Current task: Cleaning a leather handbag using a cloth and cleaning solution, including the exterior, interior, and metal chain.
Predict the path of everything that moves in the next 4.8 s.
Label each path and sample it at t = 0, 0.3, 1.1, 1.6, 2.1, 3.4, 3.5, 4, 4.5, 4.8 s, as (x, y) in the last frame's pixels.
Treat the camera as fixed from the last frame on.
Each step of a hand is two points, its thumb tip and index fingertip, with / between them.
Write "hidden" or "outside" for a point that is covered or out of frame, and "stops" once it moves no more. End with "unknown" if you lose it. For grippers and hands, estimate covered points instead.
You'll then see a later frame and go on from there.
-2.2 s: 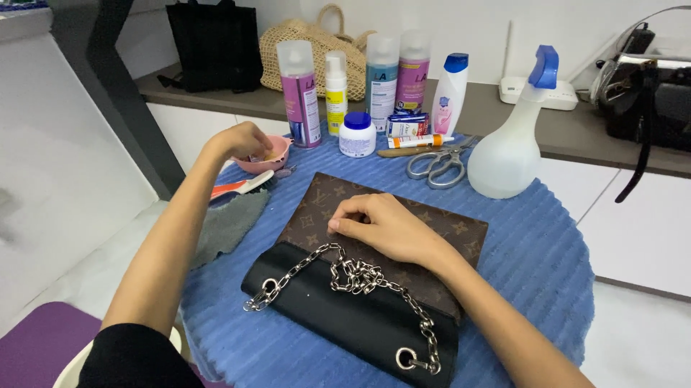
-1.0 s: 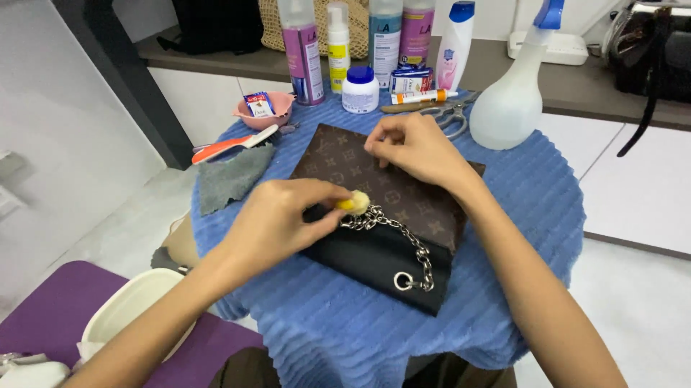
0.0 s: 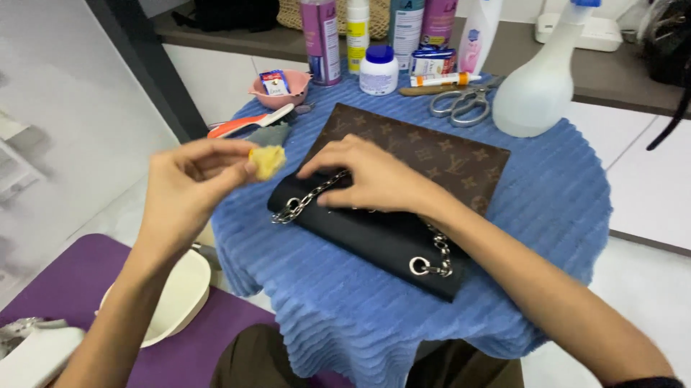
small yellow sponge: (267, 162) (263, 200) (264, 211) (254, 199) (285, 204) (437, 264) (441, 269) (437, 267) (416, 259) (421, 266)
left hand: (256, 168)/(257, 140) (253, 208)/(257, 188) (256, 215)/(268, 203) (245, 206)/(251, 194) (269, 203)/(281, 197) (427, 300)/(435, 277) (431, 302)/(438, 279) (421, 282)/(430, 277) (399, 269)/(412, 259) (402, 278)/(419, 269)
right hand: (321, 204)/(304, 180) (313, 236)/(317, 222) (315, 246)/(317, 236) (321, 226)/(323, 221) (320, 231)/(320, 228) (328, 210)/(331, 209) (327, 210)/(330, 209) (343, 198)/(340, 190) (457, 285)/(418, 253) (447, 259)/(411, 216)

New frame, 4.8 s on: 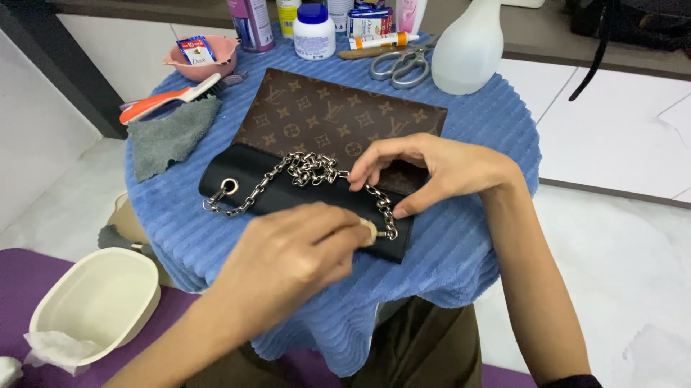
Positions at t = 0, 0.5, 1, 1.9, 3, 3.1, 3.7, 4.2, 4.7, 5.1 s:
small yellow sponge: (366, 232) (354, 221) (341, 209) (253, 154) (153, 34) (175, 39) (193, 61) (181, 58) hidden hidden
grey-green cleaning cloth: (171, 136) (171, 136) (171, 136) (171, 136) (171, 136) (171, 136) (171, 136) (193, 120) (239, 164) (237, 170)
brown and black handbag with chain: (327, 164) (327, 164) (330, 164) (332, 164) (321, 169) (321, 169) (321, 169) (321, 169) (340, 172) (341, 173)
left hand: (348, 247)/(364, 235) (361, 249)/(370, 248) (318, 215)/(333, 213) (233, 156)/(247, 142) (153, 44)/(148, 20) (177, 46)/(174, 31) (190, 46)/(196, 43) (185, 147)/(184, 137) (230, 204)/(231, 197) (225, 212)/(233, 207)
right hand: (391, 222)/(352, 183) (388, 219)/(355, 192) (389, 219)/(356, 193) (365, 217)/(355, 212) (230, 44)/(245, 51) (223, 37)/(237, 48) (212, 40)/(222, 43) (285, 82)/(267, 61) (305, 184)/(296, 161) (304, 189)/(297, 166)

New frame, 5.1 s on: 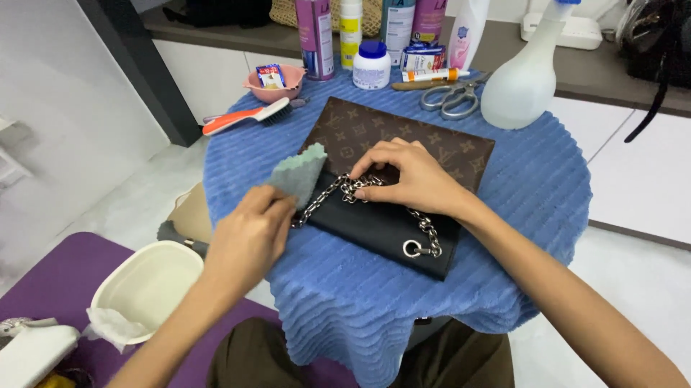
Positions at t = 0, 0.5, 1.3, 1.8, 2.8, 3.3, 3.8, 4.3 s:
grey-green cleaning cloth: (297, 178) (307, 175) (410, 218) (408, 216) (422, 231) (412, 227) (412, 227) (409, 249)
left hand: (287, 212)/(292, 209) (295, 174)/(304, 181) (426, 247)/(408, 259) (395, 252)/(405, 259) (417, 253)/(427, 249) (404, 237)/(413, 231) (417, 260)/(402, 259) (383, 260)/(383, 242)
right hand: (356, 199)/(351, 178) (356, 198)/(355, 180) (356, 197)/(359, 183) (359, 197)/(362, 185) (363, 193)/(363, 178) (365, 189)/(363, 179) (366, 190)/(366, 181) (366, 191)/(368, 182)

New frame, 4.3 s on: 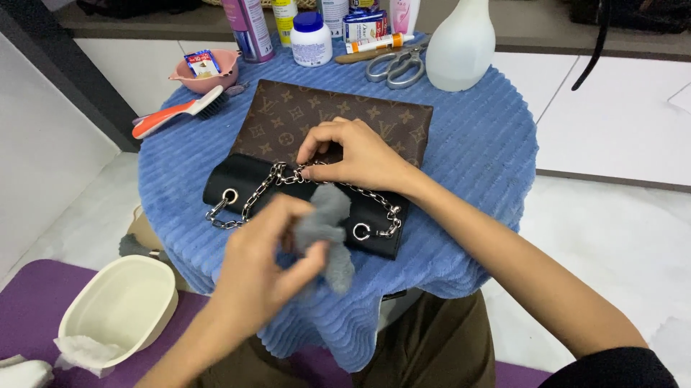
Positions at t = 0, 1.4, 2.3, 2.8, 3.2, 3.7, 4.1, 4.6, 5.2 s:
grey-green cleaning cloth: (326, 235) (366, 228) (359, 224) (299, 216) (268, 247) (214, 195) (224, 182) (159, 173) (176, 219)
left hand: (321, 246)/(318, 228) (361, 243)/(370, 229) (367, 237)/(364, 218) (300, 220)/(304, 200) (235, 236)/(249, 228) (217, 219)/(208, 200) (218, 204)/(224, 213) (135, 162)/(148, 154) (153, 221)/(160, 216)
right hand: (303, 175)/(303, 167) (301, 174)/(299, 163) (300, 172)/(302, 167) (312, 172)/(308, 163) (311, 164)/(312, 157) (336, 170)/(336, 165) (333, 171)/(337, 166) (335, 157)/(330, 154) (352, 131)/(352, 152)

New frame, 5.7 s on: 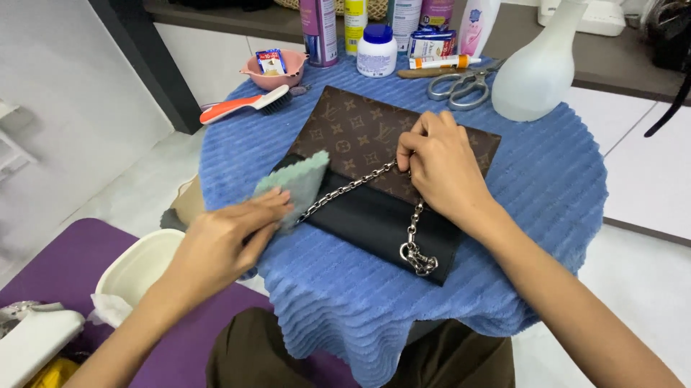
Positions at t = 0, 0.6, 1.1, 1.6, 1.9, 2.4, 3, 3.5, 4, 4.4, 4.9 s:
grey-green cleaning cloth: (294, 186) (302, 201) (398, 108) (376, 196) (278, 224) (346, 188) (382, 215) (382, 220) (378, 213) (373, 210) (352, 173)
left hand: (276, 222)/(292, 213) (273, 244)/(279, 239) (401, 101)/(402, 97) (367, 182)/(358, 187) (262, 213)/(270, 210) (348, 116)/(398, 132) (414, 148)/(415, 138) (407, 145)/(410, 162) (394, 131)/(405, 165) (416, 150)/(424, 131) (345, 90)/(361, 117)
right hand: (416, 151)/(411, 172) (438, 128)/(413, 144) (446, 124)/(462, 88) (465, 103)/(472, 88) (450, 104)/(459, 85) (441, 135)/(436, 128) (439, 146)/(419, 142) (424, 142)/(416, 141) (434, 140)/(424, 170) (471, 114)/(432, 150) (442, 130)/(426, 140)

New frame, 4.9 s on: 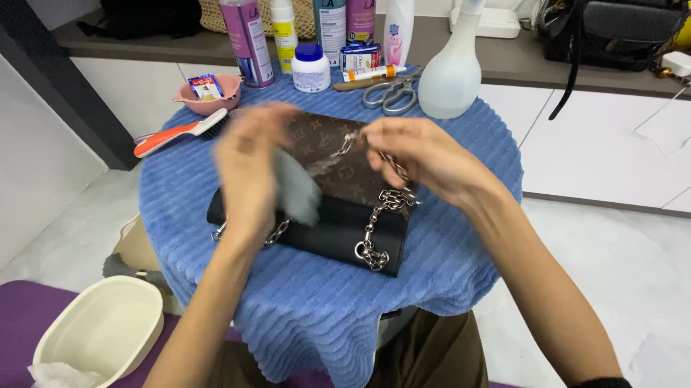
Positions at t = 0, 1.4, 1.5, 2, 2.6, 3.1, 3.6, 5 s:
grey-green cleaning cloth: (294, 186) (315, 131) (325, 140) (393, 299) (263, 156) (311, 163) (165, 226) (376, 218)
left hand: (274, 110)/(293, 134) (319, 126)/(301, 114) (325, 136)/(311, 120) (400, 333)/(399, 307) (263, 200)/(265, 157) (308, 168)/(296, 152) (152, 234)/(160, 221) (387, 197)/(385, 208)
right hand: (370, 137)/(358, 147) (348, 73)/(289, 80) (356, 70)/(299, 76) (331, 97)/(309, 67) (363, 67)/(357, 57) (390, 53)/(399, 67) (385, 68)/(395, 71) (359, 103)/(361, 106)

